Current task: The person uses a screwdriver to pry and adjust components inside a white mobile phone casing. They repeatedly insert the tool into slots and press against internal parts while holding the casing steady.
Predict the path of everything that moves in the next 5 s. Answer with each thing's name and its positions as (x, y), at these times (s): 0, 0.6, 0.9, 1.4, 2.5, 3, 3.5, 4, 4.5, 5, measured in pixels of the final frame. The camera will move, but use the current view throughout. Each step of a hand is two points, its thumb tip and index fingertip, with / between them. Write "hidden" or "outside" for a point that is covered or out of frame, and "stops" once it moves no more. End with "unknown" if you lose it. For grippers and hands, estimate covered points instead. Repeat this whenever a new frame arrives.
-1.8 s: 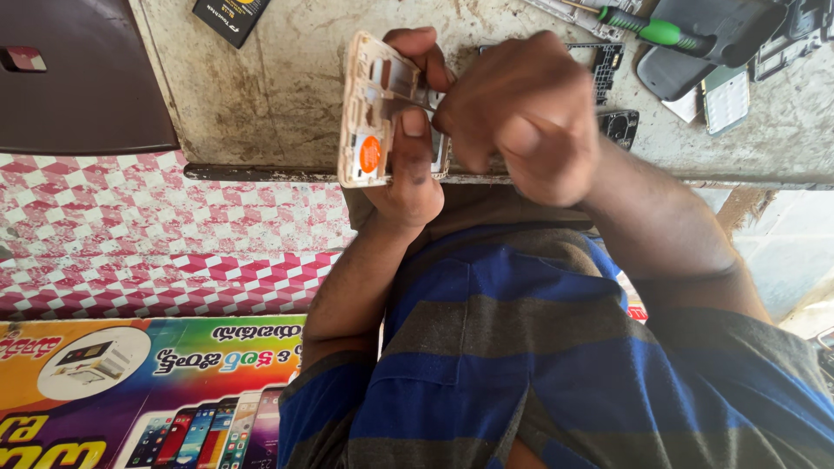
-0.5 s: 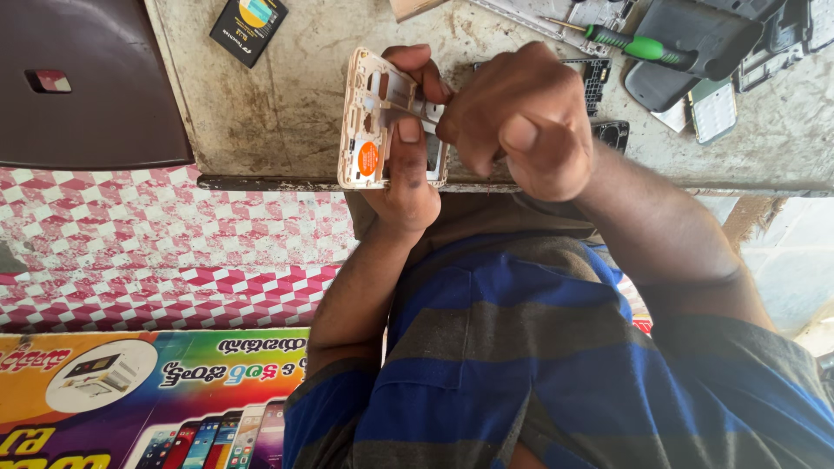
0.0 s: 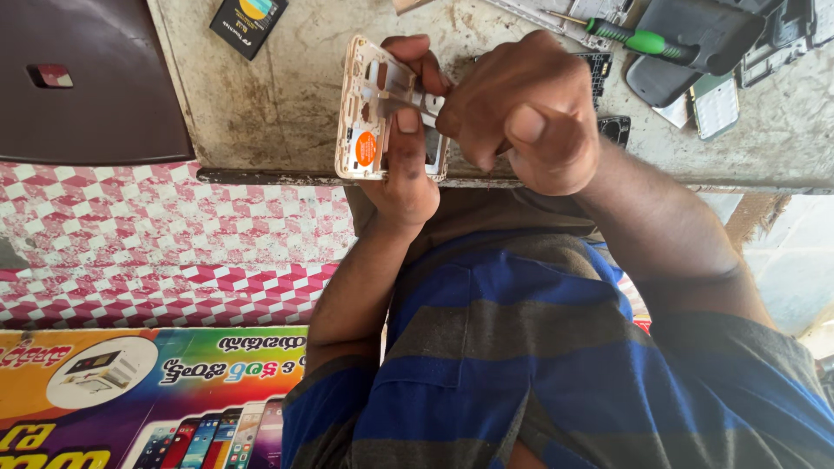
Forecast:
right hand: (532, 110)/(505, 165) (510, 116)/(494, 163) (510, 111)/(495, 162) (525, 112)/(503, 167) (530, 117)/(510, 170) (532, 102)/(502, 158) (526, 107)/(502, 163) (507, 117)/(486, 163) (539, 108)/(510, 166) (534, 103)/(500, 158)

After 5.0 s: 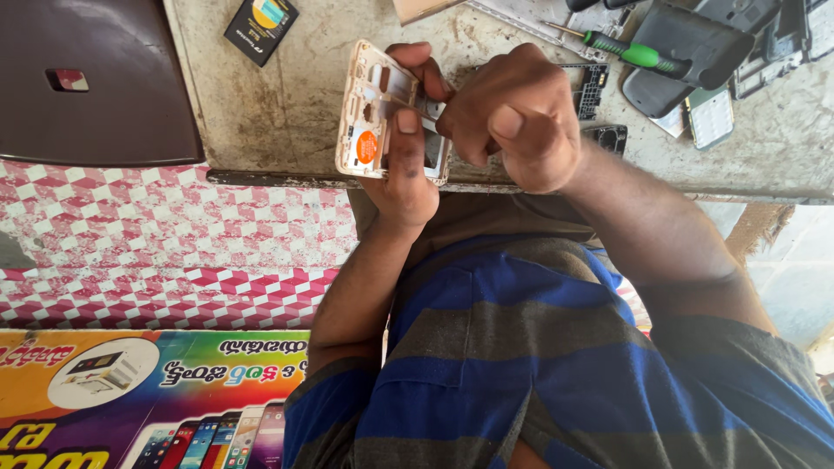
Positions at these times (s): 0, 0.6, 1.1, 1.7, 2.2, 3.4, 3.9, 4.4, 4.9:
white phone casing: (388, 112) (385, 113) (384, 110) (385, 113) (380, 126) (386, 128) (383, 131) (385, 128) (390, 129)
black and white screwdriver: (429, 117) (426, 115) (426, 112) (426, 113) (727, 96) outside (833, 21) (709, 58) (757, 60)
left hand: (407, 121)/(419, 64) (402, 120)/(415, 63) (404, 118)/(417, 60) (401, 118)/(413, 65) (386, 121)/(392, 59) (371, 122)/(385, 55) (377, 127)/(387, 63) (377, 123)/(390, 62) (385, 124)/(396, 68)
right hand: (525, 106)/(495, 160) (509, 114)/(494, 167) (528, 105)/(497, 160) (499, 107)/(485, 157) (711, 46)/(704, 17) outside (820, 56)/outside (695, 72)/(713, 52) (743, 109)/(778, 38)

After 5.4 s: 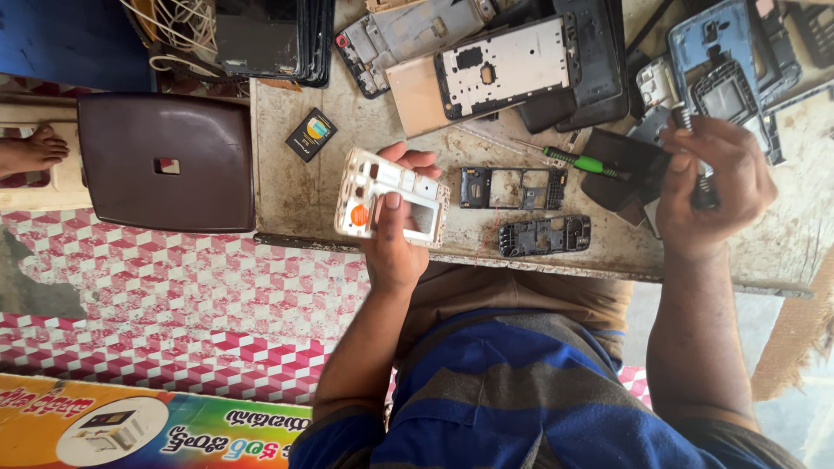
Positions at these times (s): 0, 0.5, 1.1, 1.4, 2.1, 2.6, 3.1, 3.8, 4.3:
white phone casing: (391, 198) (373, 219) (369, 197) (365, 199) (371, 203) (372, 201) (372, 188) stops
black and white screwdriver: (692, 154) (673, 165) (666, 218) (547, 233) (467, 201) (436, 203) (428, 216) (448, 208) (445, 205)
left hand: (394, 193)/(398, 146) (395, 214)/(367, 169) (378, 198)/(375, 152) (368, 195)/(366, 154) (381, 198)/(378, 157) (388, 203)/(384, 155) (389, 213)/(395, 157) (388, 204)/(391, 155) (390, 203)/(394, 153)
right hand: (683, 139)/(687, 132) (658, 173)/(673, 143) (638, 214)/(656, 188) (529, 242)/(532, 217) (460, 206)/(487, 188) (431, 211)/(430, 199) (418, 227)/(418, 227) (439, 215)/(454, 209) (435, 204)/(448, 197)

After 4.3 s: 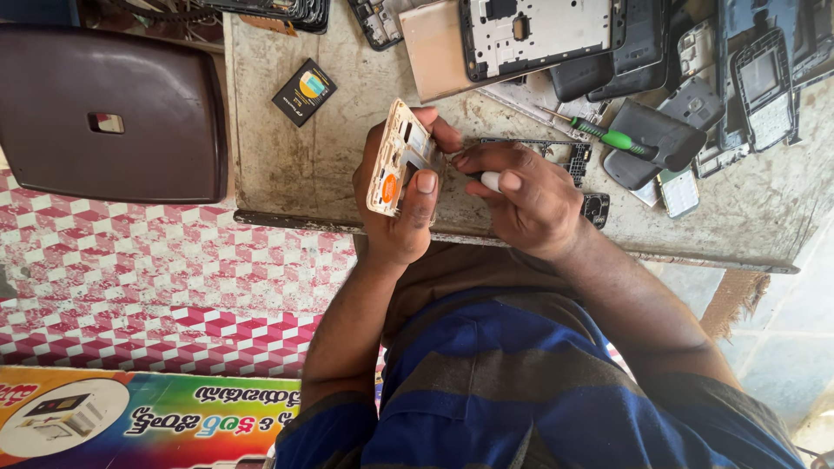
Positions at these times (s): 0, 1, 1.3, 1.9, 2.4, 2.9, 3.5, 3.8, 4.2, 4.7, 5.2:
white phone casing: (401, 159) (400, 163) (400, 160) (398, 157) (398, 158) (397, 159) (397, 169) (378, 191) (399, 195) (386, 190) (371, 184)
black and white screwdriver: (489, 180) (487, 177) (494, 182) (487, 174) (505, 178) (498, 170) (491, 181) hidden hidden hidden hidden
left hand: (428, 176)/(425, 117) (420, 178)/(417, 113) (420, 174)/(416, 114) (422, 174)/(419, 109) (419, 171)/(417, 116) (415, 172)/(415, 113) (410, 181)/(410, 117) (398, 195)/(398, 125) (426, 151)/(387, 102) (451, 146)/(403, 100) (446, 139)/(402, 92)
right hand: (465, 179)/(507, 169) (462, 182)/(503, 167) (470, 183)/(519, 173) (463, 175)/(509, 152) (480, 179)/(534, 168) (473, 170)/(523, 145) (475, 187)/(504, 169) (483, 209)/(475, 184) (477, 235)/(484, 221) (459, 246)/(468, 227) (469, 245)/(476, 230)

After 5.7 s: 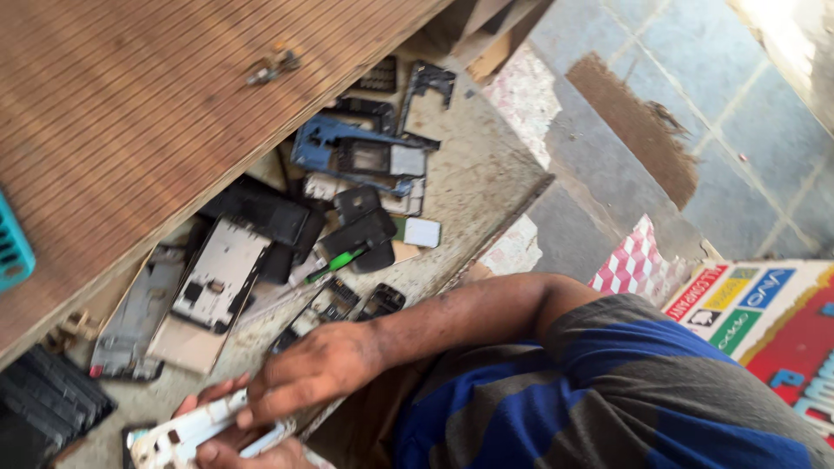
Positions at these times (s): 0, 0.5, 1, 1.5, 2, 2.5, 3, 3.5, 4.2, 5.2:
white phone casing: (202, 433) (205, 413) (194, 420) (196, 419) (192, 419) (192, 423) (201, 416) (223, 419) (232, 418) (265, 369)
black and white screwdriver: hidden (252, 376) (254, 369) (245, 373) (234, 370) (245, 368) (260, 365) (270, 384) (335, 255) (324, 290)
left hand: (205, 438)/(192, 395) (213, 417)/(197, 373) (201, 423)/(185, 378) (201, 420)/(183, 377) (196, 424)/(180, 378) (193, 427)/(178, 380) (209, 419)/(198, 367) (210, 443)/(213, 371) (210, 462)/(215, 367) (262, 373)/(249, 314)
right hand: (286, 400)/(247, 414) (262, 369)/(228, 381) (266, 371)/(228, 369) (257, 369)/(217, 377) (249, 363)/(208, 372) (257, 365)/(207, 362) (268, 359)/(226, 364) (273, 378)/(240, 380) (326, 254)/(303, 242) (300, 305)/(283, 299)

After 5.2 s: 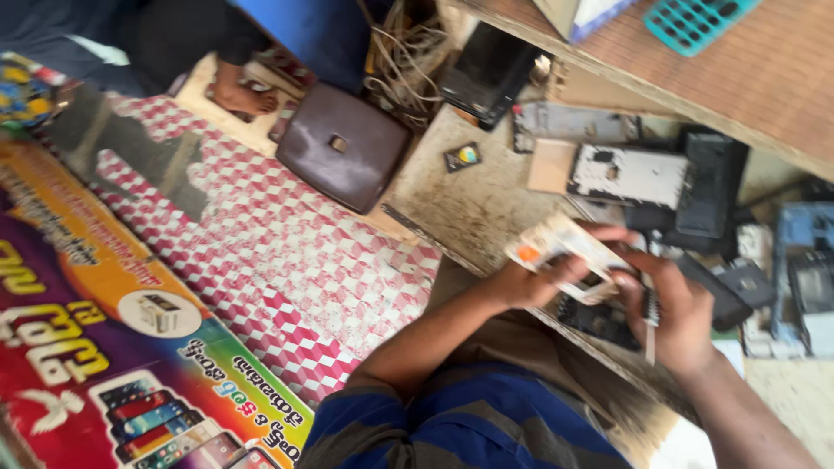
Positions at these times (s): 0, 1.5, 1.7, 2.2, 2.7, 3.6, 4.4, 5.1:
white phone casing: (568, 257) (531, 209) (524, 216) (537, 210) (537, 211) (534, 204) stops
black and white screwdriver: (650, 293) (713, 249) (708, 245) (678, 246) (700, 240) (702, 243) (611, 244) (598, 247)
black hollow keypad phone frame: (605, 271) (605, 271) (605, 271) (605, 271) (610, 248) (608, 239) stops
left hand: (578, 262)/(614, 229) (528, 201)/(557, 189) (535, 213)/(552, 185) (543, 218)/(563, 185) (535, 217)/(563, 190) (539, 205)/(557, 179) (547, 212)/(563, 198) (547, 211)/(567, 198)
right hand: (620, 269)/(629, 254) (664, 256)/(744, 224) (650, 256)/(755, 231) (642, 257)/(713, 226) (657, 245)/(735, 229) (656, 249)/(764, 228) (603, 239)/(639, 228) (591, 248)/(612, 238)

